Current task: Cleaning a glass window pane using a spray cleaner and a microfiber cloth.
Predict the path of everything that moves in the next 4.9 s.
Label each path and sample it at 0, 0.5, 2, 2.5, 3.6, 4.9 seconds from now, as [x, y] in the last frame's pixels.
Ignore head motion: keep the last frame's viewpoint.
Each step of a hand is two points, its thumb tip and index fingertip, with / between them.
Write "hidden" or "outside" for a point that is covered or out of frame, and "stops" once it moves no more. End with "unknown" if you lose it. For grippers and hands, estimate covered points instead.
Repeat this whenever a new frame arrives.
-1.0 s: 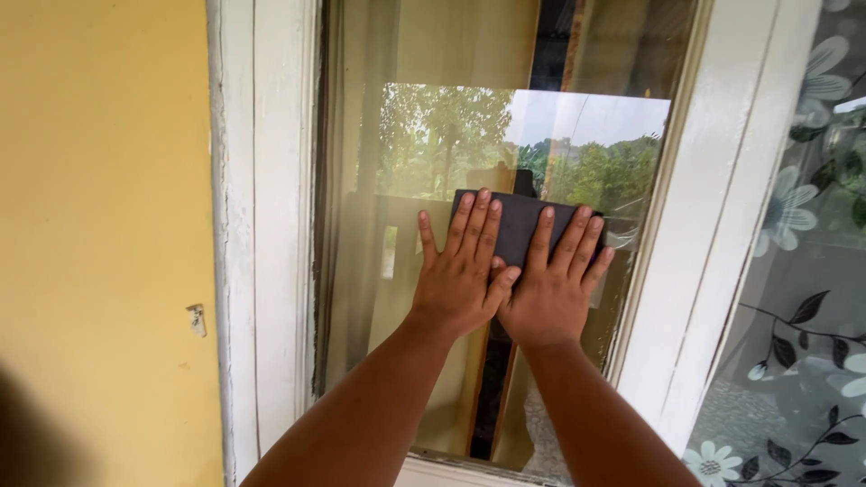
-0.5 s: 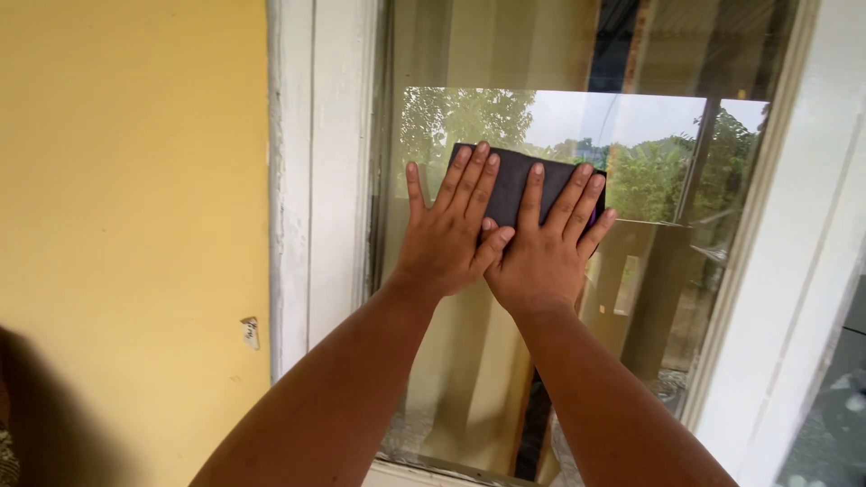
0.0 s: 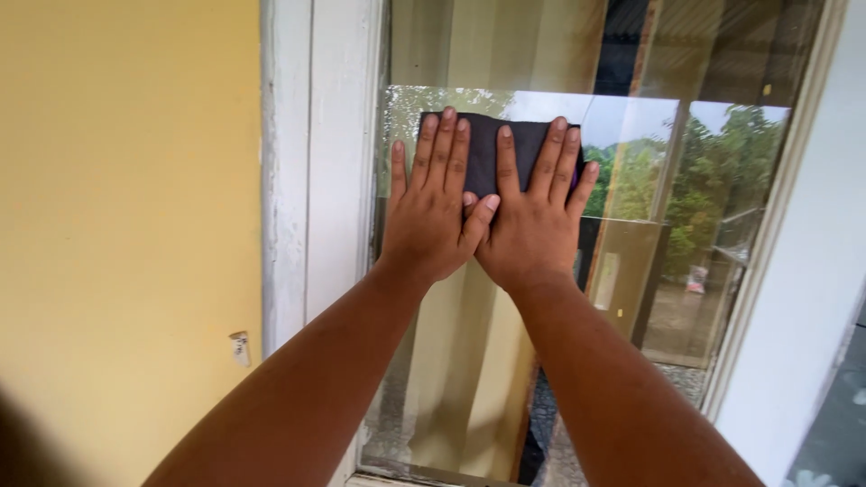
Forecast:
dark gray and purple microfiber cloth: [498, 165] [650, 178] outside [522, 6] [572, 88] [709, 147]
left hand: [489, 194]/[456, 124] [648, 205]/[606, 131] [436, 20]/outside [417, 43]/outside [425, 51]/[421, 26] [433, 174]/[408, 98]
right hand: [477, 191]/[509, 129] [637, 199]/[686, 135] outside [461, 23]/outside [508, 131]/[524, 41] [630, 162]/[657, 93]

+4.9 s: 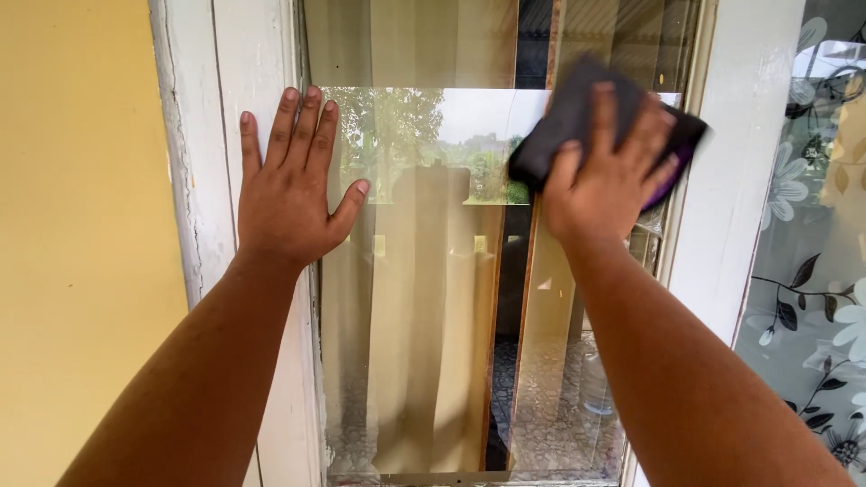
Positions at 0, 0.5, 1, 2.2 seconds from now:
dark gray and purple microfiber cloth: [606, 138] [512, 213] [433, 255] [453, 236]
left hand: [362, 181]/[327, 106] [352, 183]/[323, 109] [358, 183]/[327, 108] [361, 198]/[346, 198]
right hand: [543, 156]/[559, 92] [486, 240]/[475, 187] [418, 292]/[386, 247] [418, 266]/[423, 207]

